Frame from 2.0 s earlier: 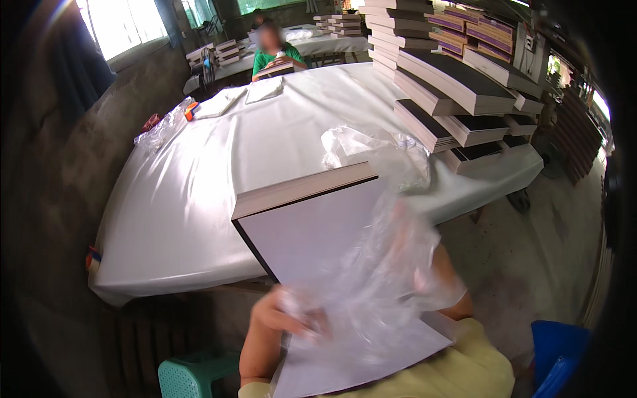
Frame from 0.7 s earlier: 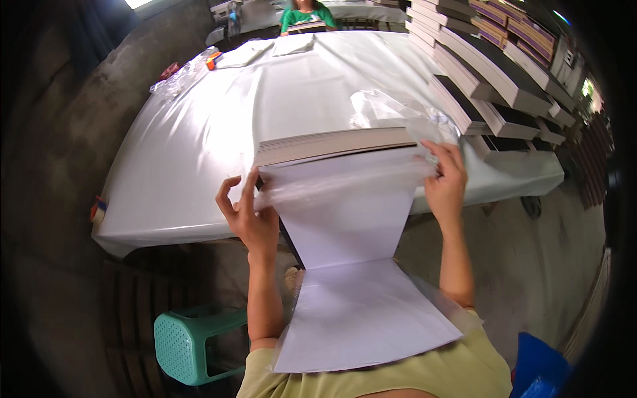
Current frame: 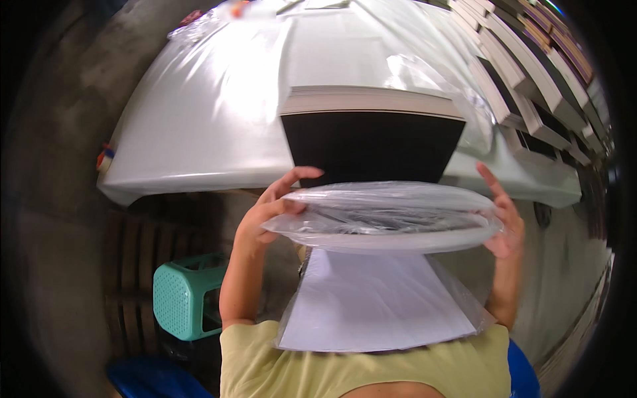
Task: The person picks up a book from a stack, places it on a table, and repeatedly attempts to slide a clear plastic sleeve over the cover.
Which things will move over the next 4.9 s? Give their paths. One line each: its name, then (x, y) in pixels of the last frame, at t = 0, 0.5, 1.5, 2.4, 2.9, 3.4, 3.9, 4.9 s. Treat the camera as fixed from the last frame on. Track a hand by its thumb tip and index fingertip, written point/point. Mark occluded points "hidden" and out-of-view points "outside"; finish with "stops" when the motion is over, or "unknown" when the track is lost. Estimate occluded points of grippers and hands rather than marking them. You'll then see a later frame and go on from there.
thick book with black and white pages: (368, 179) (365, 189) (375, 167) stops
clear plastic sleeve: (383, 216) (368, 264) (373, 278) stops
large clear plastic wrapper: (428, 82) (428, 82) (443, 96) (409, 89) (397, 97) (417, 83) (423, 76) (423, 76)
left hand: (303, 208)/(317, 173) (303, 229)/(308, 223) (259, 235)/(256, 233) (279, 219)/(274, 214) (283, 226)/(278, 219) (284, 223)/(279, 219) (284, 226)/(278, 219) (258, 229)/(253, 223)
right hand: (493, 211)/(473, 171) (418, 235)/(413, 224) (467, 118)/(472, 117) (402, 96)/(401, 72) (456, 111)/(465, 108) (481, 111)/(483, 117) (474, 154)/(471, 126) (445, 95)/(442, 93)

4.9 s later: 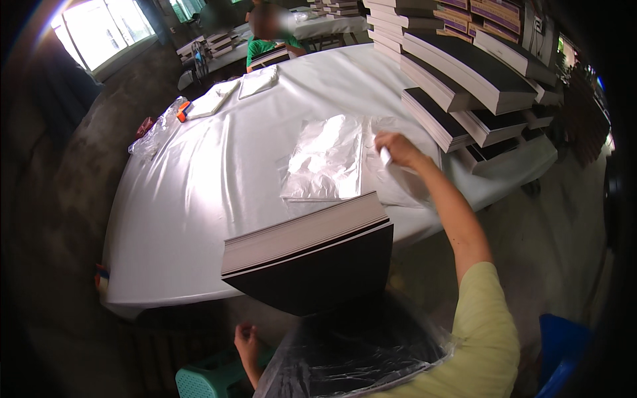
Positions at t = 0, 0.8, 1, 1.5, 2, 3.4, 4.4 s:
bundle of folded plastic sleeves: (400, 169) (484, 129) (466, 174) (288, 283) (245, 260) (289, 282) (301, 295)
left hand: (253, 328)/(248, 324) (301, 290)/(286, 263) (375, 305)/(367, 266) (273, 320)/(244, 277) (254, 284)/(242, 261) (276, 301)/(257, 259) (248, 275)/(273, 261)
right hand: (385, 152)/(381, 152) (509, 81)/(496, 67) (504, 96)/(489, 71) (237, 313)/(181, 270) (232, 328)/(186, 255) (237, 262)/(228, 252) (277, 251)/(279, 245)

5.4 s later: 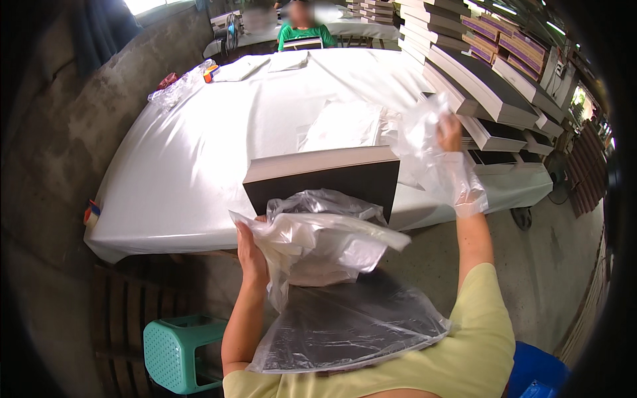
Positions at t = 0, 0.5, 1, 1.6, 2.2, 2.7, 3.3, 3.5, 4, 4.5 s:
bundle of folded plastic sleeves: (318, 244) (326, 286) (326, 261) (316, 258) (311, 262) (296, 250) (373, 243) (368, 236) (327, 240) (252, 278)
clear plastic sleeve: (438, 154) (409, 192) (436, 157) (423, 145) (438, 151) (426, 162) (450, 164) stops
clear plastic sleeve: hidden hidden hidden hidden hidden hidden hidden hidden (332, 215) (380, 233)
left hand: (241, 224)/(259, 222) (293, 303)/(296, 280) (273, 257)/(273, 271) (265, 241)/(271, 250) (258, 236)/(265, 245) (225, 210)/(232, 212) (342, 188)/(342, 184) (341, 213)/(334, 197) (314, 213)/(320, 214) (201, 254)/(196, 242)
right hand: (440, 123)/(444, 109) (417, 201)/(412, 176) (402, 171)/(404, 152) (396, 134)/(396, 131) (432, 179)/(439, 163) (442, 183)/(436, 168) (359, 228)/(379, 179) (344, 218)/(355, 198) (339, 190)/(337, 179) (406, 152)/(408, 142)

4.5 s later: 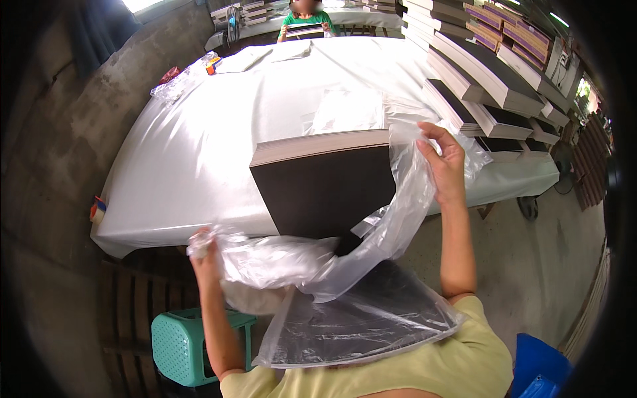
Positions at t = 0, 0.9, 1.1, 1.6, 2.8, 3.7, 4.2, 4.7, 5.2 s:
thick book with black and white pages: (328, 204) (328, 204) (328, 204) (328, 204) (328, 204) (328, 204) (330, 189) (334, 200) (341, 210)
bundle of folded plastic sleeves: (264, 264) (285, 234) (295, 236) (272, 264) (298, 282) (258, 256) (261, 263) (256, 260) (264, 297)
clear plastic sleeve: (393, 219) (354, 221) (357, 230) (329, 233) (367, 205) (329, 205) (347, 200) (339, 213) (361, 261)
left hand: (213, 238)/(208, 227) (330, 218)/(303, 176) (337, 221)/(322, 195) (230, 213)/(238, 208) (271, 247)/(283, 227) (241, 208)/(228, 190) (248, 209)/(248, 191) (246, 222)/(244, 214) (275, 267)/(285, 258)
right hand: (420, 139)/(421, 128) (346, 184)/(351, 180) (341, 188)/(348, 185) (370, 259)/(345, 235) (472, 177)/(437, 148) (391, 197)/(400, 187) (390, 174)/(401, 145) (440, 200)/(437, 181) (430, 239)/(419, 231)

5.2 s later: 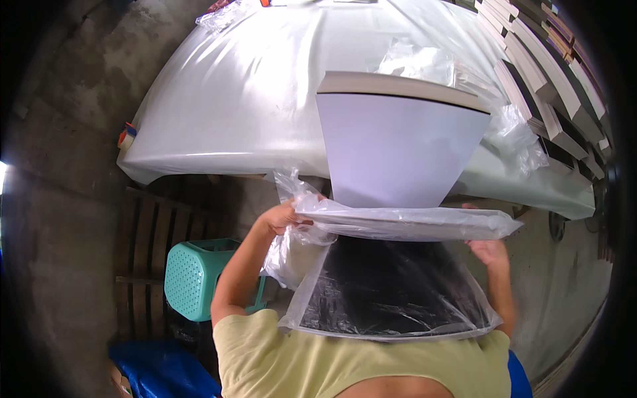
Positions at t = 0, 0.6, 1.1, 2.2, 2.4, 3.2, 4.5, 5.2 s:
thick book with black and white pages: (393, 164) (378, 169) (385, 175) (393, 164) stops
bundle of folded plastic sleeves: (294, 244) (294, 222) (276, 244) (268, 162) (331, 174) (350, 171) (352, 187) (230, 196)
clear plastic sleeve: (403, 223) (381, 276) (392, 161) (383, 286) stops
clear plastic sleeve: hidden hidden hidden hidden hidden (406, 140) (433, 143) (500, 44)
left hand: (312, 213)/(323, 204) (330, 208)/(327, 205) (326, 211)/(327, 204) (223, 73)/(257, 58) (281, 85)/(317, 46) (372, 130)/(364, 116) (322, 116)/(335, 119) (158, 168)/(175, 176)
right hand: (476, 219)/(465, 207) (432, 218)/(434, 215) (431, 229)/(431, 226) (401, 192)/(408, 121) (357, 192)/(360, 99) (400, 143)/(410, 126) (427, 145)/(428, 128) (519, 78)/(514, 57)

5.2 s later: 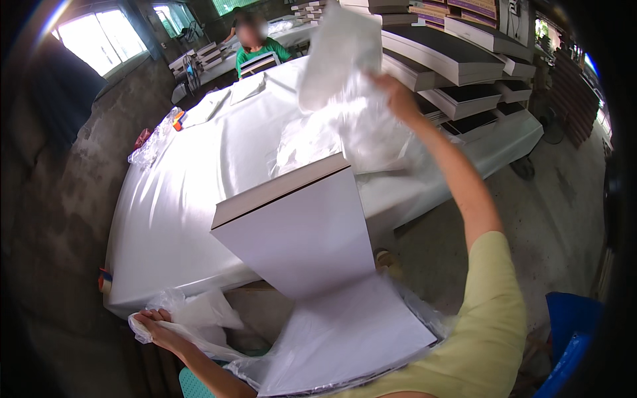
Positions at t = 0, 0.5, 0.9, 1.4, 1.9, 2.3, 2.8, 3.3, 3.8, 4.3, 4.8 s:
bundle of folded plastic sleeves: (194, 318) (207, 309) (217, 305) (276, 277) (286, 272) (278, 273) (204, 327) (268, 278) (270, 281) (243, 288) (206, 291)
clear plastic sleeve: (348, 85) (375, 137) (359, 126) stops
clear plastic sleeve: hidden hidden hidden hidden (306, 275) (299, 271) (305, 255) (295, 275) (295, 274) (288, 295) (257, 285)
left hand: (133, 310)/(148, 313) (141, 309)/(157, 314) (165, 293)/(192, 280) (278, 285)/(270, 251) (292, 260)/(286, 244) (269, 250)/(270, 247) (181, 310)/(177, 307) (278, 255)/(274, 245) (273, 256)/(266, 255) (220, 264)/(230, 252) (176, 257)/(182, 246)
right hand: (398, 92)/(382, 76) (429, 148)/(429, 139) (438, 146)/(426, 119) (283, 260)/(290, 253) (287, 242)/(278, 223) (296, 234)/(294, 228) (348, 189)/(350, 180) (288, 244)/(290, 238) (286, 233)/(292, 232) (306, 297)/(299, 287) (334, 268)/(304, 260)

